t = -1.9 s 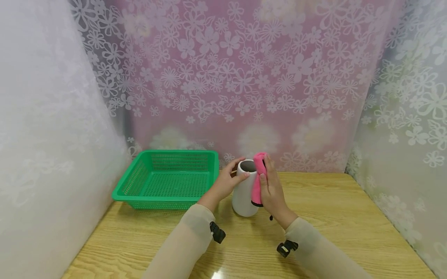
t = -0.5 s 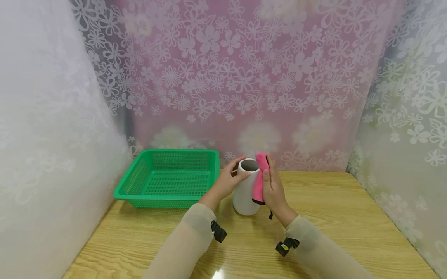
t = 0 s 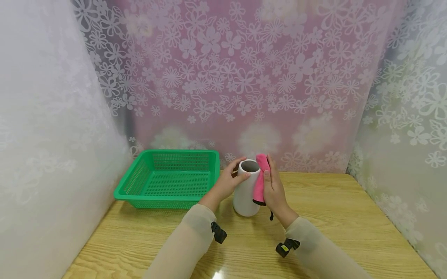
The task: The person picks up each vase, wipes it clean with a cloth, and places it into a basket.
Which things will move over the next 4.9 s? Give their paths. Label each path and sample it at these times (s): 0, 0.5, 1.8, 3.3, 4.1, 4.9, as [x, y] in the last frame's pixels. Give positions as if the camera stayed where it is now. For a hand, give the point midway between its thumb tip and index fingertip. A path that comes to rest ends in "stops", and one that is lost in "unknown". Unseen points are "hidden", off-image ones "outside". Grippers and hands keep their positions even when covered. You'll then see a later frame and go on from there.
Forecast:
pink cloth with black trim: [261, 180] [261, 181] [262, 189] hidden [264, 207] [269, 210]

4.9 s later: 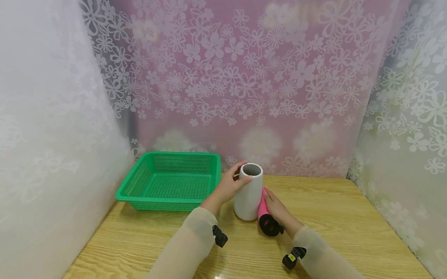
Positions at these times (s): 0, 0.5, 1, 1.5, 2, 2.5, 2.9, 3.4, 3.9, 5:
pink cloth with black trim: [269, 213] [273, 215] [279, 208] [279, 198] [278, 190] [276, 184] [274, 178] [272, 175] [268, 177] [263, 178]

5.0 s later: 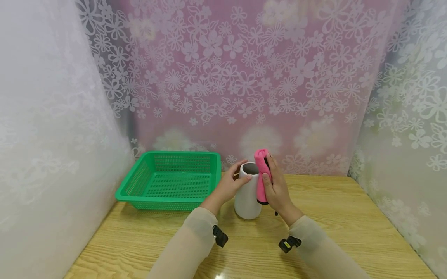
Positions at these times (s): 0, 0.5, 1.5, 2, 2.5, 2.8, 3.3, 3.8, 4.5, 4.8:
pink cloth with black trim: [263, 177] [263, 178] [264, 180] [264, 181] [264, 183] [264, 187] [264, 193] [264, 202] [265, 211] [266, 211]
right hand: [269, 164] [271, 164] [273, 163] [273, 164] [273, 166] [272, 169] [271, 172] [270, 179] [269, 188] unknown

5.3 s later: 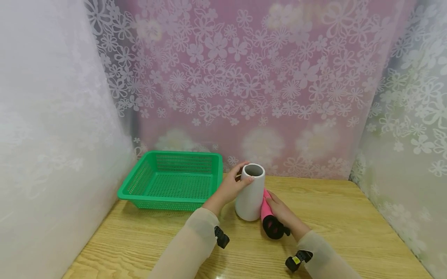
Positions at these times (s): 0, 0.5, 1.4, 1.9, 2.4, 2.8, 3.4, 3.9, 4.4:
pink cloth with black trim: [269, 215] [276, 213] [281, 196] [280, 188] [278, 180] [274, 175] [265, 178] stops
right hand: [271, 192] [275, 193] [282, 173] [283, 165] [283, 159] [281, 159] [270, 165] stops

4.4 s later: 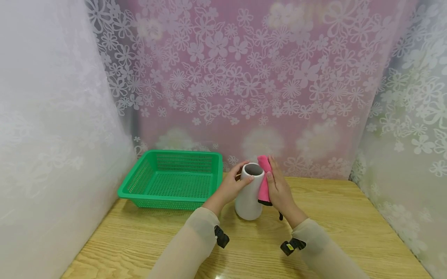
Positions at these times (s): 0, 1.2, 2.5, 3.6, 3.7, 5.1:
pink cloth with black trim: [265, 181] [266, 192] [264, 206] [267, 211] [266, 211] [277, 205]
right hand: [272, 164] [270, 172] [269, 182] [269, 188] [269, 189] [278, 183]

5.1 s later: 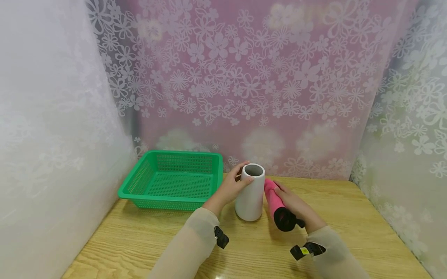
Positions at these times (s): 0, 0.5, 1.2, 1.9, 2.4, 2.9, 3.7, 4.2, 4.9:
pink cloth with black trim: [277, 205] [277, 196] [277, 188] [275, 177] [270, 176] [265, 178] [264, 180] [266, 181] [266, 187]
right hand: [278, 184] [279, 174] [280, 165] [281, 158] [277, 161] [272, 163] [273, 164] [275, 163] [273, 168]

